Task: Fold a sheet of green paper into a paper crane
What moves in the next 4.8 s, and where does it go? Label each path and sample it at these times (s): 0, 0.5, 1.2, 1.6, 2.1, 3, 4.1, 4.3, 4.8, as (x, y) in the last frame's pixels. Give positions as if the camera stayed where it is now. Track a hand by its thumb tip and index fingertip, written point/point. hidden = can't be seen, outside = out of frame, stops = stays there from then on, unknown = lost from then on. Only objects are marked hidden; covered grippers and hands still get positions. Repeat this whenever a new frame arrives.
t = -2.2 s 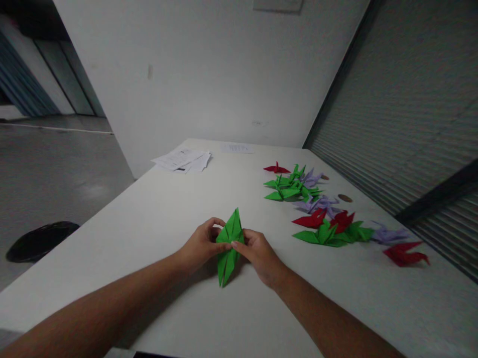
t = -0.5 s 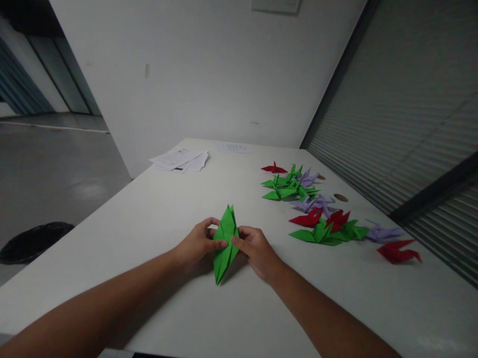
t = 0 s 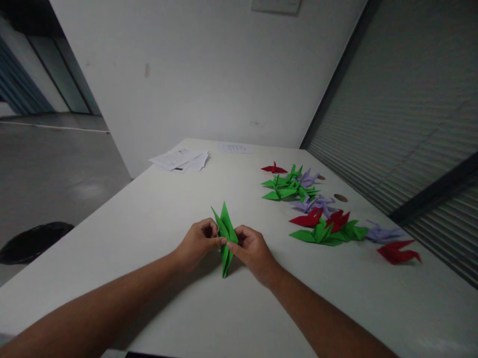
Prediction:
green origami paper crane: (227, 239) (228, 233) (225, 241) (232, 239) (232, 241) (229, 245) stops
left hand: (229, 240)/(213, 237) (225, 233)/(231, 228) (228, 237)/(230, 235) (224, 235)/(225, 221) (219, 243)/(226, 237) (228, 244)/(226, 228) (229, 243)/(221, 236) (230, 245)/(224, 238) (229, 243)/(215, 233)
right hand: (226, 243)/(229, 242) (231, 239)/(226, 234) (229, 237)/(235, 242) (234, 233)/(238, 242) (233, 235)/(236, 242) (231, 241)/(235, 248) (228, 245)/(231, 246) (226, 246)/(234, 248) (228, 242)/(235, 244)

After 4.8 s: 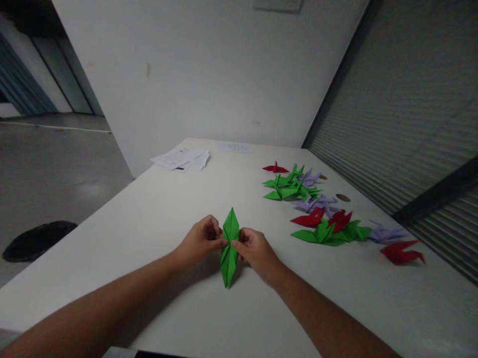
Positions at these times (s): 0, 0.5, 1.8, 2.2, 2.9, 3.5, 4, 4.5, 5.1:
green origami paper crane: (229, 247) (231, 245) (231, 241) (230, 240) (229, 236) (231, 236) (226, 227) (224, 230) (226, 232)
left hand: (230, 242)/(217, 233) (230, 242)/(221, 239) (231, 243)/(226, 244) (233, 247)/(226, 242) (229, 243)/(226, 238) (229, 242)/(218, 240) (228, 237)/(224, 236) (229, 237)/(228, 232) (229, 239)/(229, 237)
right hand: (229, 242)/(236, 244) (230, 243)/(239, 245) (224, 250)/(237, 247) (221, 256)/(234, 247) (229, 244)/(237, 240) (229, 240)/(233, 235) (228, 243)/(228, 235) (229, 245)/(227, 239) (233, 241)/(232, 237)

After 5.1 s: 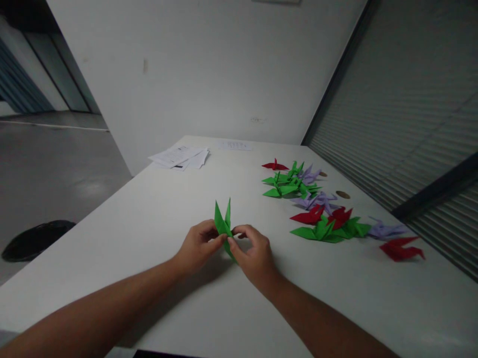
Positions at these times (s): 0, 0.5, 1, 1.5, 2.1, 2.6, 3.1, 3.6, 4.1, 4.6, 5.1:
green origami paper crane: (225, 230) (228, 235) (228, 235) (227, 237) (228, 238) (229, 244) stops
left hand: (228, 237)/(229, 235) (229, 236)/(227, 236) (228, 237)/(227, 237) (230, 238)/(226, 239) (228, 236)/(226, 237) (230, 239)/(217, 229) (234, 247)/(222, 228) (228, 232)/(221, 228) (228, 246)/(228, 233) (227, 235)/(227, 234) (227, 236)/(214, 229)
right hand: (233, 239)/(231, 235) (231, 234)/(231, 241) (228, 236)/(230, 237) (228, 236)/(230, 236) (230, 235)/(232, 241) (230, 235)/(238, 225) (230, 234)/(239, 224) (231, 235)/(242, 224) (235, 235)/(233, 231) (231, 240)/(231, 234) (232, 236)/(240, 233)

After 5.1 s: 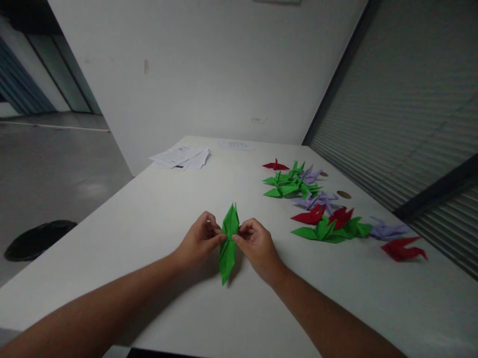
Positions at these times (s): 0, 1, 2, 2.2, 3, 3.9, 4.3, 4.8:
green origami paper crane: (229, 243) (229, 232) (227, 236) (228, 236) (228, 228) (234, 244) (229, 231) (229, 229)
left hand: (228, 235)/(215, 229) (226, 235)/(236, 234) (226, 232)/(221, 220) (223, 234)/(226, 231) (228, 241)/(224, 245) (231, 251)/(222, 243) (228, 235)/(218, 233) (228, 236)/(225, 239)
right hand: (233, 235)/(241, 233) (232, 242)/(229, 234) (234, 241)/(225, 231) (236, 239)/(227, 234) (231, 238)/(239, 231) (234, 231)/(241, 226) (231, 238)/(233, 229) (228, 244)/(232, 238)

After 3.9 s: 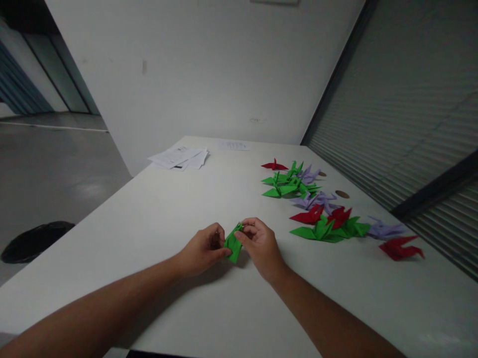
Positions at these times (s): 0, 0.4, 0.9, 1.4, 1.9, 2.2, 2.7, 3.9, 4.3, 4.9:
green origami paper crane: (234, 245) (229, 232) (229, 230) (227, 229) (225, 229) (225, 231) (229, 229) (232, 232) (230, 227) (229, 227)
left hand: (231, 252)/(221, 244) (228, 236)/(217, 234) (228, 237)/(225, 239) (232, 244)/(232, 238) (230, 239)/(230, 238) (229, 240)/(228, 240) (229, 240)/(218, 231) (230, 244)/(222, 230) (229, 239)/(217, 234) (227, 239)/(224, 239)
right hand: (234, 232)/(240, 227) (231, 239)/(232, 230) (228, 245)/(231, 239) (233, 243)/(236, 241) (230, 241)/(235, 243) (229, 244)/(236, 247) (230, 240)/(238, 236) (232, 235)/(238, 240) (230, 238)/(235, 241) (233, 239)/(235, 237)

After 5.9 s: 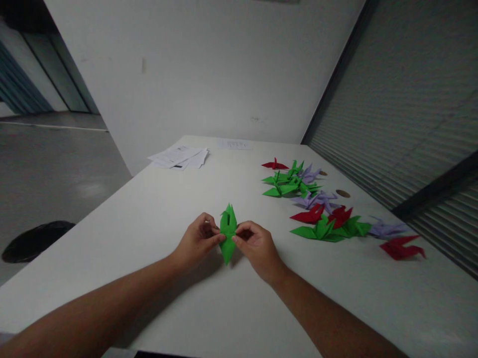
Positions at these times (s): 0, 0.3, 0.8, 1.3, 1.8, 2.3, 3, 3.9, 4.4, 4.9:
green origami paper crane: (228, 235) (228, 234) (226, 229) (228, 230) (229, 234) (227, 238) (227, 239) (230, 252) stops
left hand: (226, 236)/(214, 230) (226, 236)/(215, 231) (224, 233)/(230, 233) (225, 235)/(225, 229) (225, 237)/(222, 235) (228, 241)/(221, 238) (227, 237)/(216, 235) (230, 246)/(224, 243) stops
right hand: (231, 237)/(237, 235) (232, 237)/(240, 228) (230, 241)/(227, 235) (235, 235)/(240, 232) (234, 236)/(235, 235) (231, 240)/(237, 233) (229, 242)/(238, 232) (246, 231)/(239, 231) (247, 233)/(241, 237) (238, 234)/(244, 240)

